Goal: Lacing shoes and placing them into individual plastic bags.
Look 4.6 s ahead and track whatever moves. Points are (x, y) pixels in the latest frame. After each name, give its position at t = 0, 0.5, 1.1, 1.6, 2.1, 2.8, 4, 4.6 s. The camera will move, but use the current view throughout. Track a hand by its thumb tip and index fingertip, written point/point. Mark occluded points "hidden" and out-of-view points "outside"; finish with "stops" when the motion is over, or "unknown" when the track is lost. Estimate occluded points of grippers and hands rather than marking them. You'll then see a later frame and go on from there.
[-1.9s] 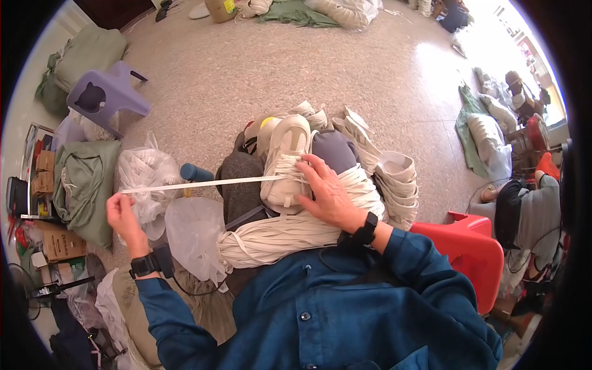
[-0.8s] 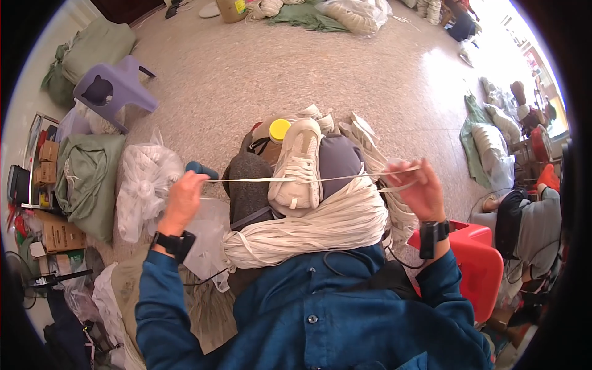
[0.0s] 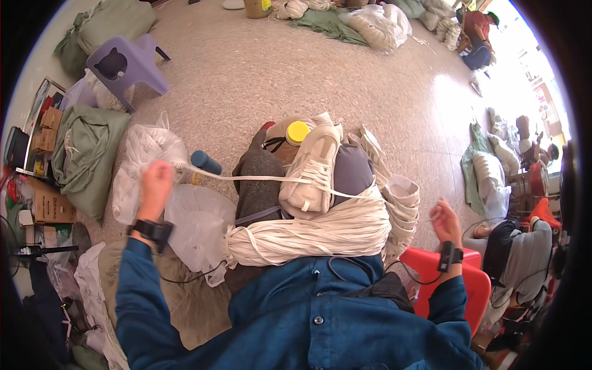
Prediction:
flat white shoelace: (294, 180) (313, 181) (313, 179) (312, 180) (312, 176) (310, 174) (314, 178) (299, 183)
left hand: (170, 167)/(169, 168) (296, 170)/(297, 171) (294, 174)/(293, 170) (312, 196)/(311, 190) (321, 207)/(320, 189) (318, 191)/(322, 187) (304, 191)/(301, 186) (214, 237)/(208, 236)
right hand: (443, 202)/(442, 198) (337, 200)/(334, 199) (343, 195)/(343, 194) (341, 189)/(342, 189) (333, 191)/(335, 191) (325, 209)/(331, 188) (323, 207)/(333, 199) (327, 203)/(333, 189)

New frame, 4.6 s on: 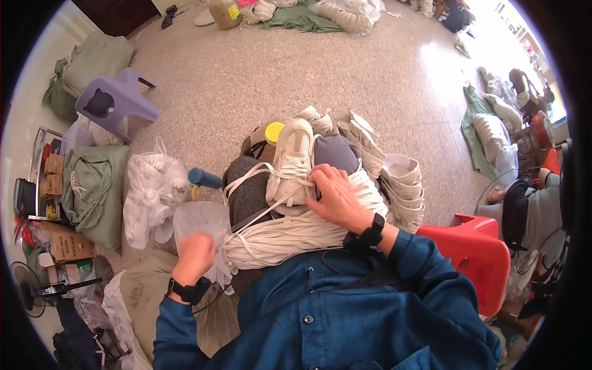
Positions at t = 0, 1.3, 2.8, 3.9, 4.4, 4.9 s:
flat white shoelace: (286, 182) (291, 173) (297, 182) (299, 193) (286, 185) (284, 182)
left hand: (214, 248)/(208, 248) (277, 180)/(273, 181) (280, 180)/(272, 172) (296, 181)/(297, 178) (244, 184)/(251, 177) (253, 185)/(250, 180)
right hand: (312, 198)/(315, 182) (339, 176)/(341, 174) (337, 197)/(349, 199) (321, 231)/(316, 227) (332, 230)/(330, 227) (327, 223)/(329, 221)

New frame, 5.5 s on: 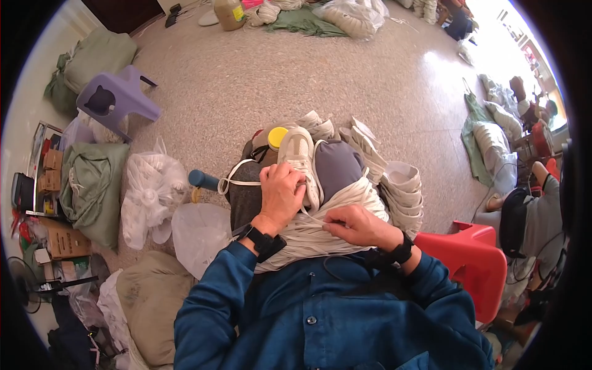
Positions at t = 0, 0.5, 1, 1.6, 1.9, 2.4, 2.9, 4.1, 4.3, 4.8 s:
flat white shoelace: (304, 199) (304, 199) (299, 180) (292, 181) (290, 183) (283, 181) (291, 177) stops
left hand: (304, 187)/(303, 182) (301, 182)/(301, 180) (228, 191)/(235, 181) (162, 203)/(163, 203) (235, 199)/(240, 198) (275, 190)/(277, 193) (276, 177)/(278, 180) (312, 199)/(308, 190) (309, 198)/(304, 187) (311, 198)/(306, 184)
right hand: (328, 227)/(330, 226) (331, 226)/(332, 224) (397, 171)/(398, 194) (455, 161)/(448, 154) (360, 179)/(355, 181) (295, 196)/(294, 196) (314, 179)/(315, 182) (323, 184)/(324, 185) (320, 184)/(320, 183) (316, 188)/(319, 187)

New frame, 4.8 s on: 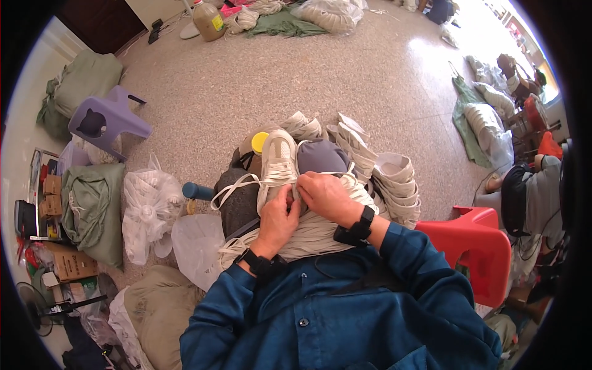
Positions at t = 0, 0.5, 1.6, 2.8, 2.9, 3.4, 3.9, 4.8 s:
flat white shoelace: (277, 180) (276, 181) (271, 187) (269, 178) (266, 180) (289, 183) (287, 183) (281, 180)
left hand: (298, 199)/(292, 186) (280, 195)/(281, 195) (237, 193)/(243, 201) (268, 192)/(263, 185) (265, 189)/(262, 186) (266, 193)/(262, 194) (261, 182)/(259, 179) (264, 179)/(264, 173)
right hand: (302, 188)/(305, 187) (301, 204)/(301, 188) (296, 194)/(303, 183) (286, 197)/(283, 189) (278, 197)/(277, 191) (365, 172)/(366, 170) (335, 181)/(331, 168) (300, 201)/(300, 174)

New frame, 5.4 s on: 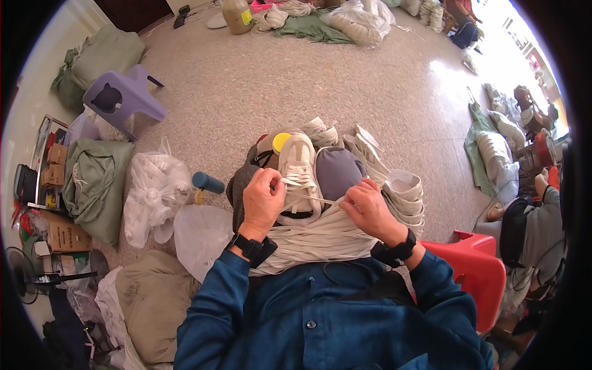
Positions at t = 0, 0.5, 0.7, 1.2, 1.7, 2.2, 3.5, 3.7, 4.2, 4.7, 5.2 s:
flat white shoelace: (302, 191) (302, 193) (306, 196) (309, 202) (308, 198) (304, 193) (303, 191) (295, 189) (294, 189) (286, 189) (293, 189)
left hand: (280, 181)/(279, 179) (283, 187)/(281, 184) (292, 189)/(290, 187) (306, 199)/(305, 195) (303, 198)/(306, 195) (301, 198)/(299, 191) (295, 187)/(296, 182) (283, 185)/(287, 178) (207, 188)/(212, 184) (176, 191)/(179, 191) (275, 190)/(275, 193)
right hand: (344, 205)/(353, 206) (347, 214)/(354, 215) (340, 224)/(343, 222) (330, 229)/(331, 228) (333, 223)/(335, 222) (337, 224)/(339, 223) (336, 225)/(339, 222) (336, 224)/(338, 222) (391, 176)/(386, 198) (443, 152)/(435, 162) (344, 190)/(338, 188)

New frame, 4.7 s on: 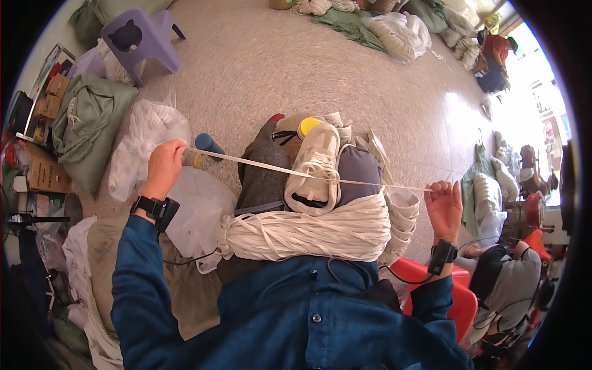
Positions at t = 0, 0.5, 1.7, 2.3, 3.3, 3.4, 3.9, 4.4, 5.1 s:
cream sneaker upper: (314, 169) (316, 168) (322, 166) (321, 163) (319, 157) (321, 155) (317, 168) stops
left hand: (181, 148)/(184, 149) (294, 173)/(292, 176) (306, 186)/(298, 186) (326, 198)/(323, 185) (316, 192)/(318, 188) (319, 189)/(318, 188) (275, 212)/(273, 212) (283, 211)/(281, 210) (303, 205)/(300, 205)
right hand: (458, 183)/(450, 191) (364, 192)/(359, 188) (348, 193)/(349, 192) (342, 193)/(344, 193) (326, 199)/(334, 195) (321, 209)/(334, 196) (336, 192)/(340, 177) (337, 194)/(338, 190) (332, 198)/(333, 197)

